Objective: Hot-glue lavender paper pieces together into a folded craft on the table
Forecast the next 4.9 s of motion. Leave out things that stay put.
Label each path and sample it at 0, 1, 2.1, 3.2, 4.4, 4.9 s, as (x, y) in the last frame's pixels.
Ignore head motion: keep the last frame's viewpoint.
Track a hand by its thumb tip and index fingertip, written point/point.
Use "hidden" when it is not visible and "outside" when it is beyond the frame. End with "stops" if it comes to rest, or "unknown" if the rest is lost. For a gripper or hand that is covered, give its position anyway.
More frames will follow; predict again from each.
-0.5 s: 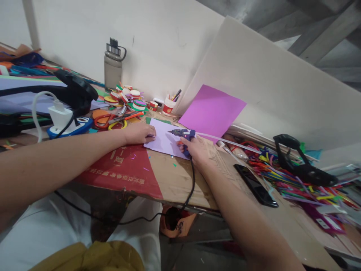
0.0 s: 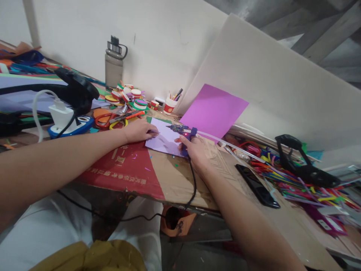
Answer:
blue hot glue gun: (185, 132) (178, 134) (162, 139) stops
small lavender paper piece: (153, 134) (153, 129) (153, 127) hidden (155, 124) (154, 124)
left hand: (155, 135)/(157, 135) (156, 128)/(153, 131) (156, 128)/(151, 132) unknown
right hand: (180, 135)/(178, 140) (174, 139)/(175, 140) (160, 144)/(163, 140) stops

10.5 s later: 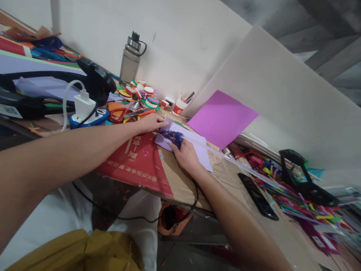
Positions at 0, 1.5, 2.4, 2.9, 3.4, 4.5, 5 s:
blue hot glue gun: (175, 138) (179, 139) (180, 138) (181, 138) (181, 139) (200, 135) (198, 135)
small lavender paper piece: (168, 124) (166, 126) (166, 126) (167, 127) (166, 127) hidden (162, 136)
right hand: (171, 142)/(172, 138) (176, 143)/(177, 140) (177, 143)/(179, 140) (177, 143)/(179, 141) (176, 143)/(178, 140) (195, 137)/(193, 141) (194, 138)/(192, 141)

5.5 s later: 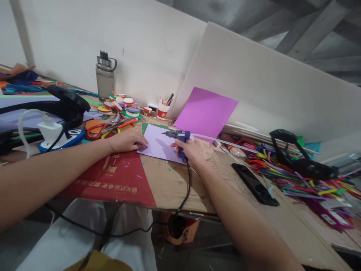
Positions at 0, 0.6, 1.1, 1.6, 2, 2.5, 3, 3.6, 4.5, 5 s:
small lavender paper piece: (142, 148) (142, 148) (142, 146) (140, 146) (139, 146) (140, 143) (142, 143) (146, 142) stops
left hand: (144, 146)/(148, 148) (141, 146)/(150, 146) (140, 147)/(151, 144) (137, 146)/(149, 139) (136, 144)/(149, 143) (141, 144)/(149, 143) (145, 144)/(151, 142) (149, 144)/(153, 144) stops

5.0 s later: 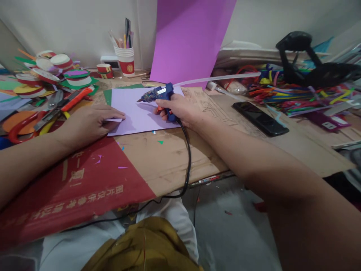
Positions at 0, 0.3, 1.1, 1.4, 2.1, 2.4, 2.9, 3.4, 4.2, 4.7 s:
left hand: (118, 121)/(126, 119) (118, 123)/(126, 120) (111, 127)/(129, 117) (111, 127)/(130, 116) (118, 127)/(130, 114) (121, 125)/(131, 117) (119, 128)/(129, 118) (116, 131)/(128, 119) (119, 128)/(125, 112) (120, 128)/(126, 113)

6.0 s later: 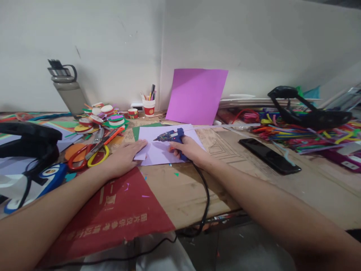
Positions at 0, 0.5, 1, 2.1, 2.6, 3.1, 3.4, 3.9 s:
blue hot glue gun: (173, 136) (174, 134) (177, 131) (167, 143) (162, 148) (157, 151) stops
small lavender paper piece: (140, 155) (141, 155) (140, 156) (141, 146) stops
left hand: (141, 157)/(147, 143) (141, 158)/(148, 145) (143, 158)/(148, 153) (141, 146)/(140, 150) (140, 146)/(141, 150) (140, 146)/(140, 151) (141, 146)/(140, 151) (141, 147)/(136, 154)
right hand: (170, 143)/(171, 148) (171, 139)/(171, 144) (174, 136)/(172, 142) (166, 150)/(167, 152) (161, 156)/(163, 153) (155, 159)/(155, 154) (155, 159)/(155, 154) (156, 159)/(158, 155)

